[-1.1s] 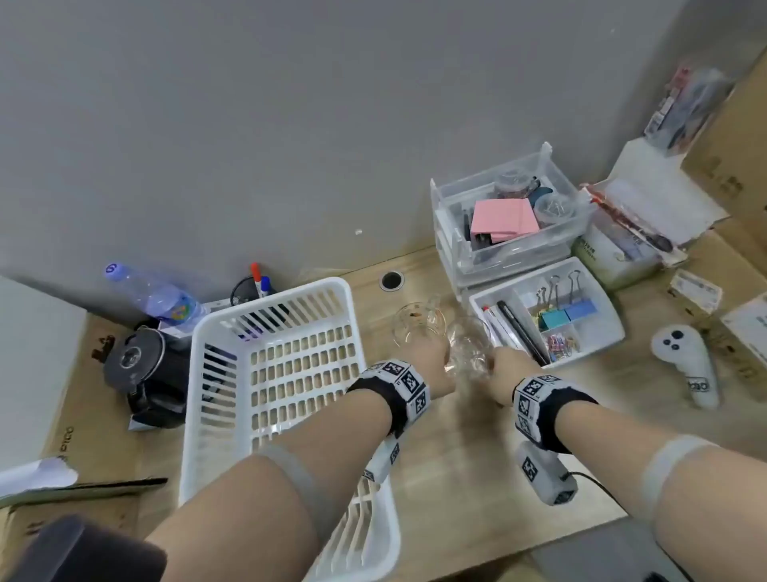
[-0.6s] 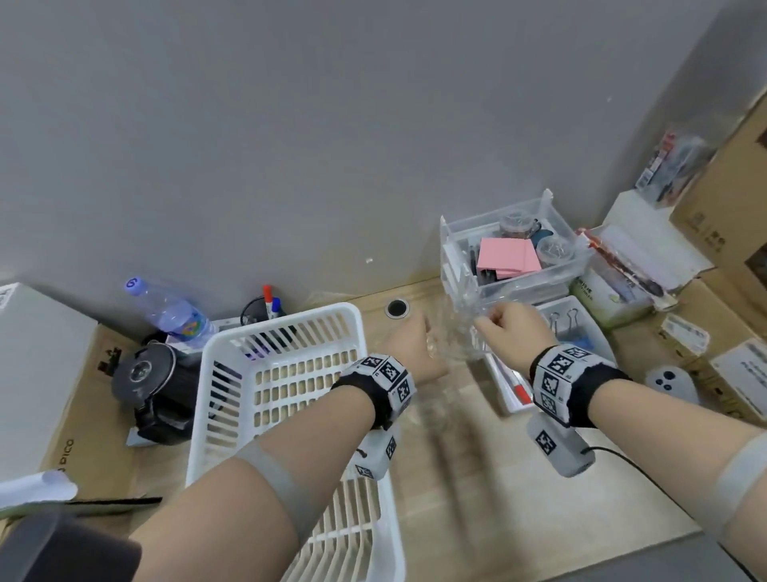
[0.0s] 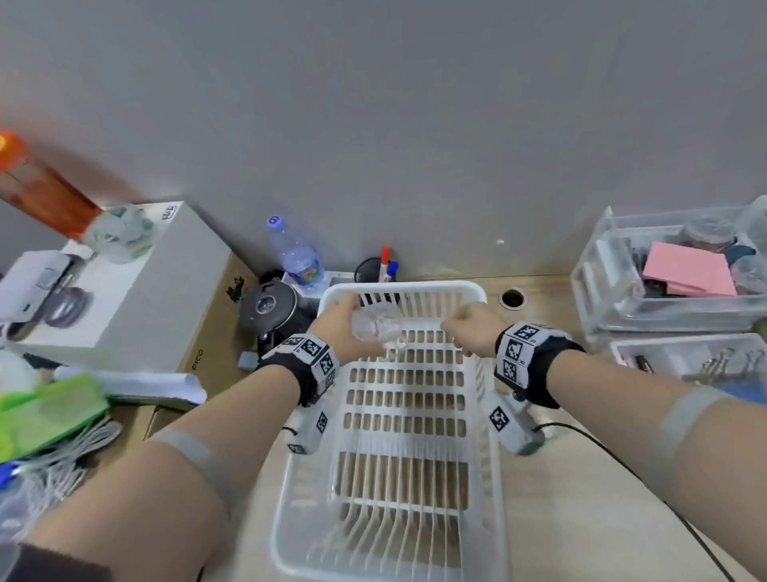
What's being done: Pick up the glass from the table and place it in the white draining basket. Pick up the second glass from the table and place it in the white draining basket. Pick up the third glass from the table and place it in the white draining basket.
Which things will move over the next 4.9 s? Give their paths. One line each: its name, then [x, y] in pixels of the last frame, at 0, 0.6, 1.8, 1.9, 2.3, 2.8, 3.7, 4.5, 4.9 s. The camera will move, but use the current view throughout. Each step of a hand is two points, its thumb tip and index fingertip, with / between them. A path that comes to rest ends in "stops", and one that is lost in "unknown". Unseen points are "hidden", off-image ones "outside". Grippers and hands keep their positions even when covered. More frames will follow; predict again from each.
small clear glass: [376, 322] [368, 344] [367, 352] stops
clear glass mug: [546, 415] [546, 415] [523, 327] [489, 313] [407, 306] [410, 337] [406, 335] [386, 326] [386, 326]
glass mug with colored pattern: [538, 357] [538, 357] [538, 357] [538, 357] [540, 357] [541, 356] [534, 359] [387, 361] [390, 397]
left hand: [387, 349]/[361, 311] [379, 348]/[353, 316] [396, 332]/[401, 284] [414, 344]/[433, 272] [401, 327]/[401, 282] [386, 340]/[405, 314] [390, 337]/[405, 304] [367, 390]/[382, 332] [364, 420]/[392, 366]
right hand: [447, 321]/[453, 340] [547, 343]/[565, 361] [571, 331]/[582, 353] [533, 325]/[538, 345] [452, 309]/[458, 337] [564, 338]/[567, 349] [562, 355]/[570, 366] [403, 366]/[412, 384] [414, 397]/[419, 411]

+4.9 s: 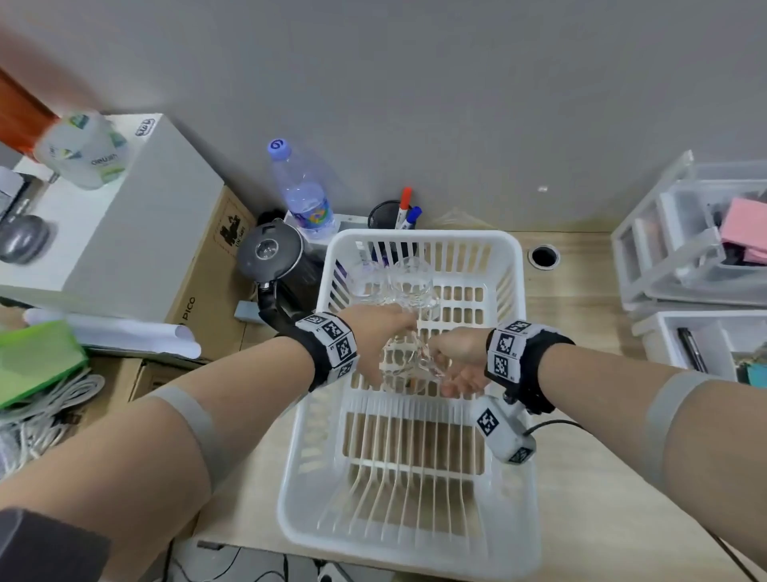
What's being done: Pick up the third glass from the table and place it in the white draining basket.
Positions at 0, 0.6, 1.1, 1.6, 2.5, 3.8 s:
glass mug with colored pattern: [406, 359] [374, 325] [377, 333] [371, 338] stops
left hand: [378, 384]/[410, 326] [369, 340]/[371, 302] [380, 324]/[368, 301] [378, 293]/[377, 273] [371, 286]/[364, 274] [350, 293]/[365, 277]
right hand: [436, 362]/[439, 376] [391, 350]/[394, 361] [395, 348]/[398, 357] [419, 302]/[419, 268] [404, 285]/[422, 271] [395, 367]/[408, 369]

